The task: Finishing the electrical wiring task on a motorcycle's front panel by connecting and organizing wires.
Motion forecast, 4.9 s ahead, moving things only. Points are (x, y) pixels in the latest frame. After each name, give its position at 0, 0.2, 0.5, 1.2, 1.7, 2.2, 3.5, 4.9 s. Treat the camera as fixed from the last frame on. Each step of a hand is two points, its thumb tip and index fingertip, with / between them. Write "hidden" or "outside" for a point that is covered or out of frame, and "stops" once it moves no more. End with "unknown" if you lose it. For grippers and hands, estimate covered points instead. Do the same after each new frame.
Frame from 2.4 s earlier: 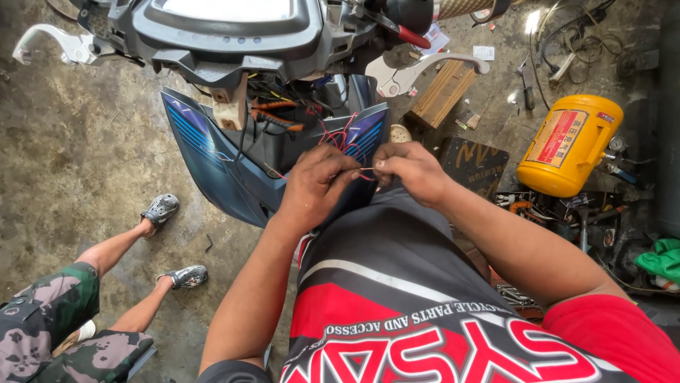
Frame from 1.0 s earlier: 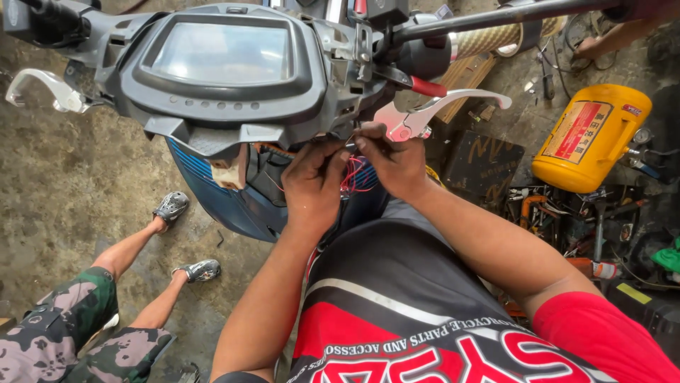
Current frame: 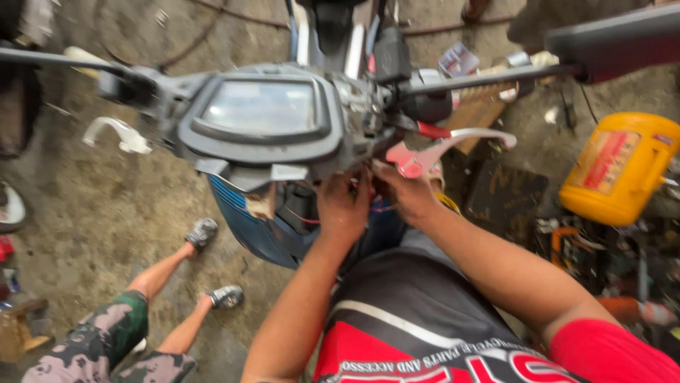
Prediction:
red wire bundle with small switch: (374, 200) (375, 197) (381, 198) (373, 193) (374, 199) (373, 206) (372, 216) (363, 222)
left hand: (366, 172)/(360, 177) (367, 175)/(363, 176) (369, 181)/(371, 172) (361, 174)/(357, 171) (364, 179)/(364, 174) (365, 177)/(364, 175) (363, 185)/(364, 176) (387, 239)/(356, 201)
right hand: (372, 169)/(371, 163) (370, 160)/(374, 162) (378, 167)/(387, 166) (379, 177)/(378, 170) (377, 182)/(379, 172) (380, 185)/(374, 174) (384, 198)/(377, 179) (377, 216)/(378, 216)

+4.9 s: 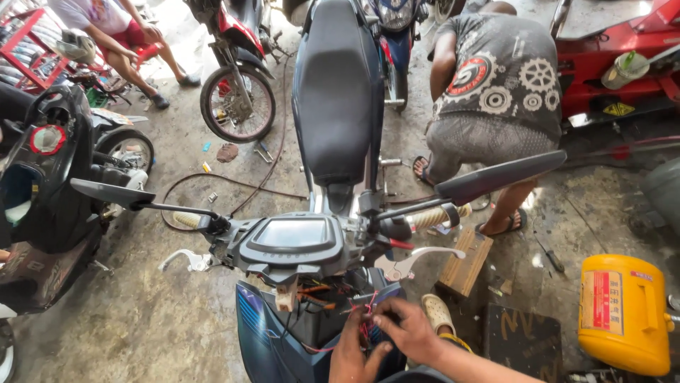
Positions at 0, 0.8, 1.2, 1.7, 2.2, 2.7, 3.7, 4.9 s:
red wire bundle with small switch: (364, 324) (365, 318) (357, 324) (364, 322) (356, 325) (346, 337) (363, 324) (359, 325)
left hand: (387, 342)/(358, 308) (387, 361)/(377, 346) (367, 365)/(358, 352) (354, 320)/(361, 307) (380, 363)/(376, 357) (380, 372)/(366, 334) (375, 357)/(354, 323) (354, 328)/(352, 322)
right hand: (376, 316)/(376, 317) (381, 302)/(385, 301) (373, 309)/(376, 308) (387, 317)/(389, 315) (380, 322)/(383, 321) (344, 320)/(345, 316) (376, 332)/(365, 317) (360, 331)/(355, 323)

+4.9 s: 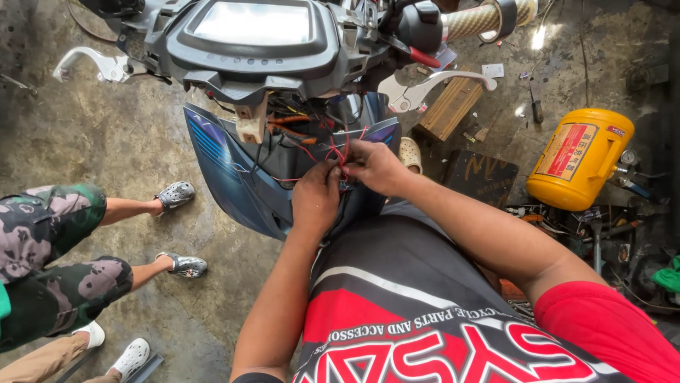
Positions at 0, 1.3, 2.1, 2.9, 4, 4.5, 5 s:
red wire bundle with small switch: (342, 165) (349, 173) (343, 177) (344, 180) (339, 173) (344, 172) (348, 172)
left hand: (336, 167)/(335, 161) (345, 178)/(335, 158) (337, 180)/(334, 165) (309, 180)/(299, 170) (317, 185)/(318, 181) (327, 171)/(326, 166) (333, 176)/(331, 170)
right hand: (342, 171)/(338, 162) (386, 200)/(385, 197) (352, 194)/(349, 190) (398, 198)/(395, 193) (366, 172)/(366, 165) (352, 161)/(338, 155) (347, 163)/(336, 160)

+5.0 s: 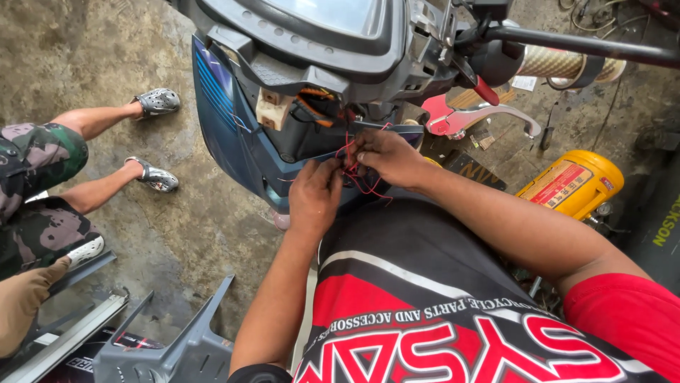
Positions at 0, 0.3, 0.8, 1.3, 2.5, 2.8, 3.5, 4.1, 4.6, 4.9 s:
red wire bundle with small switch: (355, 168) (360, 166) (363, 168) (367, 167) (376, 175) (376, 169) stops
left hand: (339, 168)/(339, 162) (350, 167)/(349, 155) (353, 192)/(347, 132) (371, 186)/(361, 152) (395, 120)/(393, 108) (387, 120)/(392, 110) (384, 118)/(382, 117) (381, 121)/(381, 118) (381, 122)/(382, 121) (384, 123)/(382, 126)
right hand: (356, 157)/(346, 149) (359, 156)/(352, 148) (389, 168)/(387, 165) (399, 169)/(395, 167) (400, 139)/(401, 133) (403, 132)/(401, 132) (388, 125)/(393, 124) stops

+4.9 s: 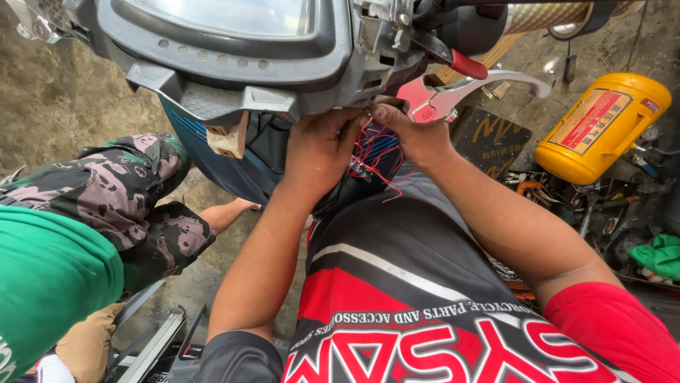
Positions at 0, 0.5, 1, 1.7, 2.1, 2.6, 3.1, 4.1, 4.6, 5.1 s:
left hand: (362, 113)/(361, 116) (360, 107)/(346, 127) (364, 108)/(343, 130) (355, 113)/(368, 101) (351, 121)/(362, 112) (370, 118)/(357, 126) (360, 132)/(353, 122) (360, 133)/(347, 137) (362, 122)/(357, 150) (366, 121)/(356, 129)
right hand: (369, 110)/(374, 104) (370, 119)/(372, 109) (367, 110)/(369, 106) (363, 97)/(371, 107) (379, 104)/(389, 108) (369, 119)/(368, 114) (376, 114)/(381, 110) (372, 112)/(384, 109) (363, 112)/(373, 105) (383, 129)/(383, 116)

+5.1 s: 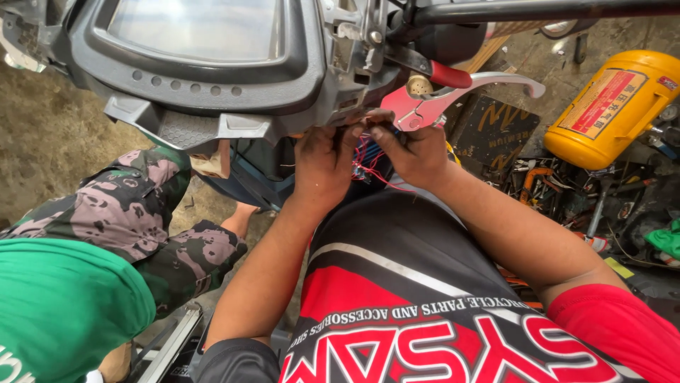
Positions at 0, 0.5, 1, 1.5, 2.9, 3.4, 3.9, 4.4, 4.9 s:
red wire bundle with small switch: (365, 164) (368, 173) (363, 179) (353, 184) (368, 181) stops
red-handled wire stripper: (420, 62) (408, 54) (506, 135) (372, 165) (361, 161) (355, 166) stops
left hand: (355, 128)/(346, 136) (353, 124)/(353, 119) (353, 126)/(353, 119) (350, 124)/(357, 123) stops
right hand: (374, 134)/(373, 121) (414, 78)/(405, 59) (487, 183)/(495, 169) (385, 158)/(374, 148) (377, 139)/(364, 144) (375, 144)/(369, 159) (376, 141)/(373, 160) stops

